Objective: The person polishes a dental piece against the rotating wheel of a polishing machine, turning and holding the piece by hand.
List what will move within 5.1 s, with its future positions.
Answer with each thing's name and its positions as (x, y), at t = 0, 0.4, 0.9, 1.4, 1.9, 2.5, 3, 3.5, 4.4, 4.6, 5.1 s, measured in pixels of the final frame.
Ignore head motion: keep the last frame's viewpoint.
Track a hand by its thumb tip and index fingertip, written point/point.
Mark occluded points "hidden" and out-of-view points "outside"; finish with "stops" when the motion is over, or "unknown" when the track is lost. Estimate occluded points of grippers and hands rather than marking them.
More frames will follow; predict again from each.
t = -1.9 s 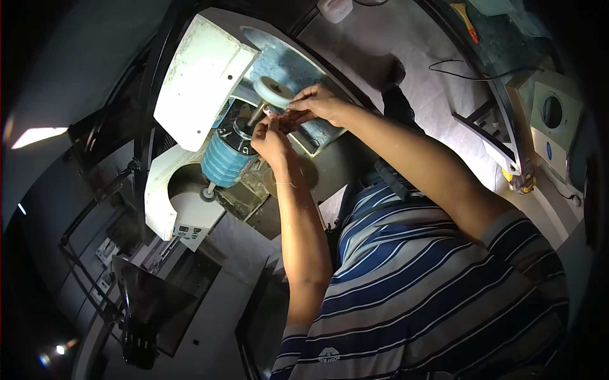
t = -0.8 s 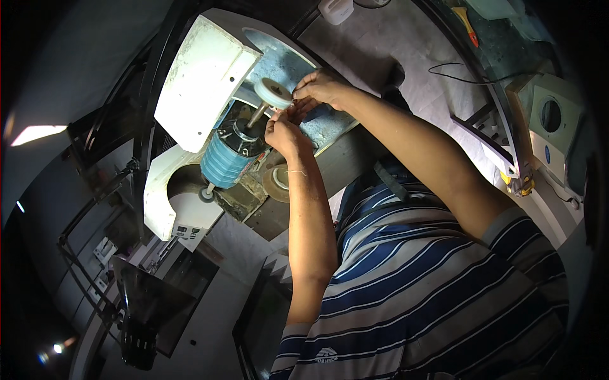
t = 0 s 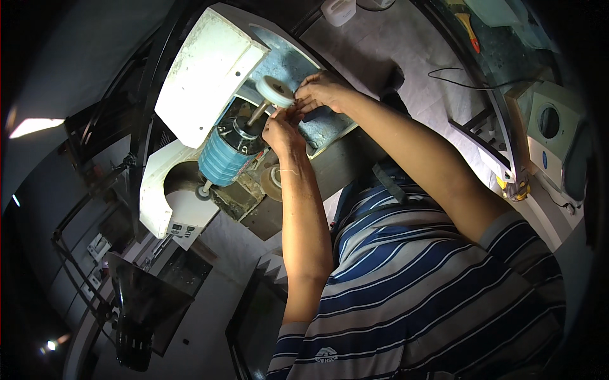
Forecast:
small pink dental piece: (289, 109) (290, 109) (292, 107) (288, 107) (288, 108) (283, 107) (280, 105) (290, 103) stops
left hand: (280, 110)/(284, 105) (283, 107)/(287, 101) (282, 109)/(286, 105) (284, 106)/(286, 106) (287, 110)/(285, 108) (279, 110)/(281, 109) (278, 108)/(282, 109) (285, 102)/(287, 100) (287, 101)/(289, 98) (288, 99)/(289, 96) (286, 104)/(286, 102)
right hand: (294, 94)/(297, 93) (294, 92)/(296, 92) (295, 94)/(298, 92) (298, 93)/(299, 91) (299, 97)/(301, 95) (300, 102)/(300, 100) (297, 101)/(297, 101) (302, 92)/(303, 90) (304, 90)/(304, 87) (304, 88)/(304, 84) (302, 94)/(304, 91)

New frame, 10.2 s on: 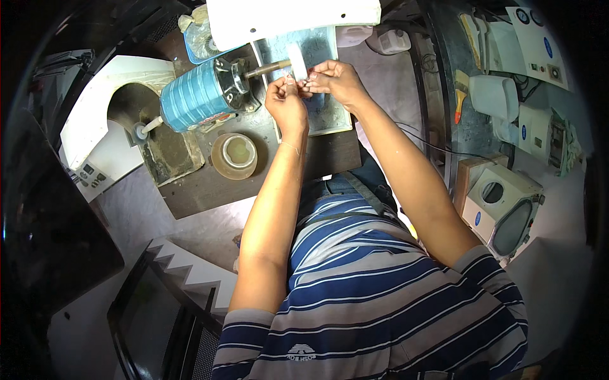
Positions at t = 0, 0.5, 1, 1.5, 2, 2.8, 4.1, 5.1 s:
right hand: (313, 74)/(312, 72) (313, 75)/(311, 76) (314, 75)/(312, 76) (314, 70)/(314, 71) (313, 70)/(314, 69) (311, 70)/(313, 69) (312, 73)/(314, 72) (305, 87)/(300, 86)

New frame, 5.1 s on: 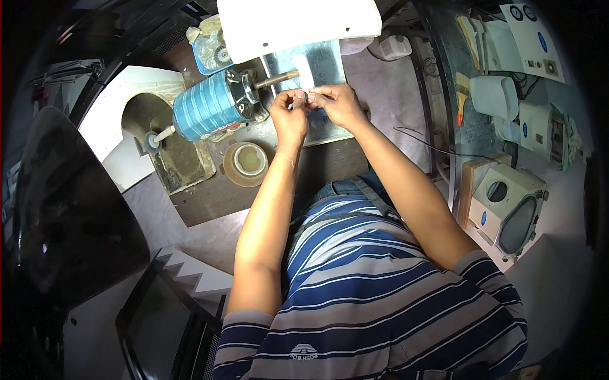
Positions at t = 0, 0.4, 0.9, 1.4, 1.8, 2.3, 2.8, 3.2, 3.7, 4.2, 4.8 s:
small pink dental piece: (305, 95) (306, 92) (306, 93) (296, 99) (300, 109) (300, 106) (296, 110) (308, 94) (304, 93) stops
blue polishing compound block: hidden hidden hidden (316, 104) (313, 100) (315, 96) (308, 101) (313, 106) (318, 112) (324, 118) (324, 118)
left hand: (301, 93)/(304, 95) (301, 88)/(305, 93) (300, 89)/(305, 93) (290, 99)/(291, 101) (293, 109)/(295, 108) (298, 106)/(301, 106) (294, 110)/(297, 110) (302, 96)/(305, 98) (298, 90)/(302, 92) stops
right hand: (312, 96)/(307, 95) (309, 92)/(305, 95) (308, 92)/(305, 96) (305, 107)/(306, 100) (309, 111)/(322, 96) (303, 107)/(322, 91) (308, 111)/(319, 96) (310, 99)/(309, 100) (307, 93)/(305, 96) stops

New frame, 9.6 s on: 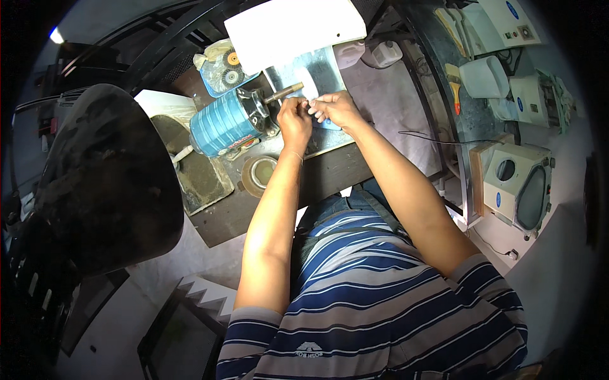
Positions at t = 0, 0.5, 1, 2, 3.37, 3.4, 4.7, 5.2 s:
left hand: (303, 104)/(303, 103) (306, 108)/(308, 106) (308, 107)/(308, 106) (307, 121)/(303, 111) (308, 106)/(313, 106) stops
right hand: (311, 102)/(309, 105) (315, 102)/(313, 104) (316, 101)/(314, 105) (315, 120)/(313, 112) (316, 103)/(320, 106) stops

